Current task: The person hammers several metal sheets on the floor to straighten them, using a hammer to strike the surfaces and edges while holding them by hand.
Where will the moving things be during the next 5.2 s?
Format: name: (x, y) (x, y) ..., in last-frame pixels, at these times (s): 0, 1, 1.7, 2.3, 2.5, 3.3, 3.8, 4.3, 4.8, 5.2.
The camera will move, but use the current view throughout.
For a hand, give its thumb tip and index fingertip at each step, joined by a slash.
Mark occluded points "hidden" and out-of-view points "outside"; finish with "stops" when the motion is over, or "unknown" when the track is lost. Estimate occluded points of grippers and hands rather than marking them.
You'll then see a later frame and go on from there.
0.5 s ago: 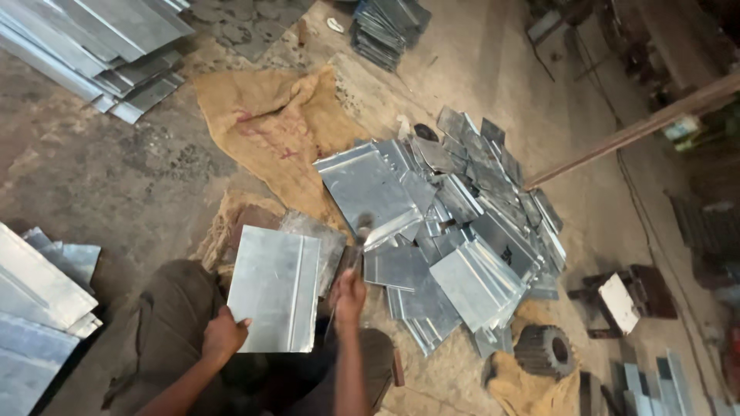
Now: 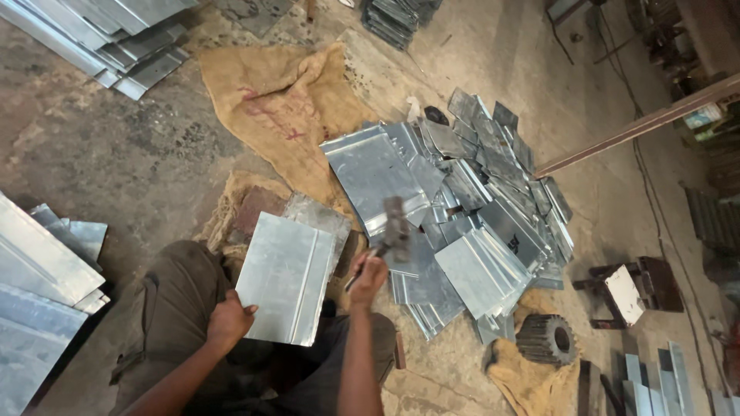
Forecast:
ribbed rectangular metal sheet: (283, 278) (282, 272) (283, 255) (283, 249) (286, 241) (287, 226) (286, 217) stops
metal hammer with dark handle: (390, 239) (344, 263) (354, 261) (330, 267) (347, 265) (342, 261) (364, 272) (352, 271) (335, 281) (364, 272)
left hand: (254, 306)/(233, 300) (254, 298)/(232, 294) (256, 280)/(233, 274) (257, 272)/(236, 267) (260, 265)/(241, 261) (263, 249)/(243, 248) (266, 237)/(245, 237) (263, 232)/(242, 230) (260, 234)/(238, 222) (258, 235)/(241, 224)
right hand: (373, 260)/(362, 266) (342, 277)/(330, 291) (350, 290)/(336, 303) (331, 289)/(324, 304) (342, 297)/(330, 310) (336, 297)/(326, 310) (346, 306)/(336, 318) (337, 304)/(330, 313) (322, 312)/(321, 320) (342, 312)/(335, 323)

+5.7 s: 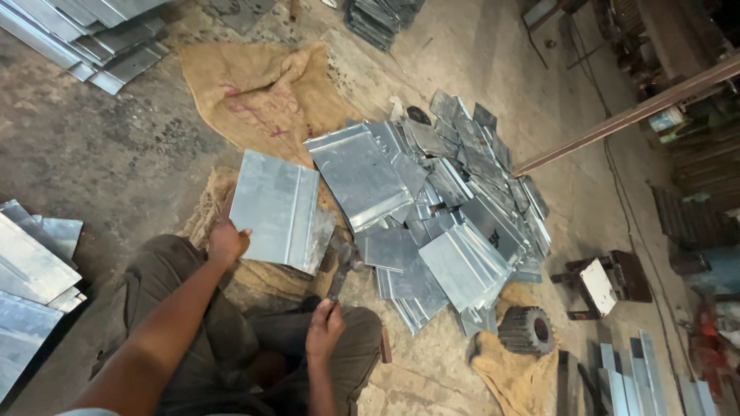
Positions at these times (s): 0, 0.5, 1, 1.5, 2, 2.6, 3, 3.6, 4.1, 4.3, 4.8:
ribbed rectangular metal sheet: (273, 208) (275, 213) (274, 213) (269, 212) (275, 217) (273, 224) (274, 232) (274, 269) (277, 271) (274, 263) (271, 257)
metal hammer with dark handle: (342, 267) (328, 257) (316, 250) (328, 247) (315, 252) (356, 283) (348, 286) (481, 247) (365, 205) (459, 209) (362, 197)
left hand: (250, 228)/(225, 218) (248, 233)/(224, 223) (249, 236)/(227, 234) (247, 235)/(227, 227) (253, 242)/(229, 233) (252, 242)/(231, 235) (259, 231)/(230, 209) (253, 270)/(233, 265) (251, 265)/(231, 259) (252, 263)/(234, 260) (249, 258)/(229, 256)
right hand: (324, 301)/(318, 310) (320, 288)/(319, 295) (312, 277)/(314, 288) (322, 281)/(317, 293) (311, 284)/(311, 293) (341, 300)/(333, 316) (333, 303)/(328, 316) (414, 261)/(420, 241) (352, 240)/(345, 248) (400, 221)/(396, 218) (344, 244)/(337, 248)

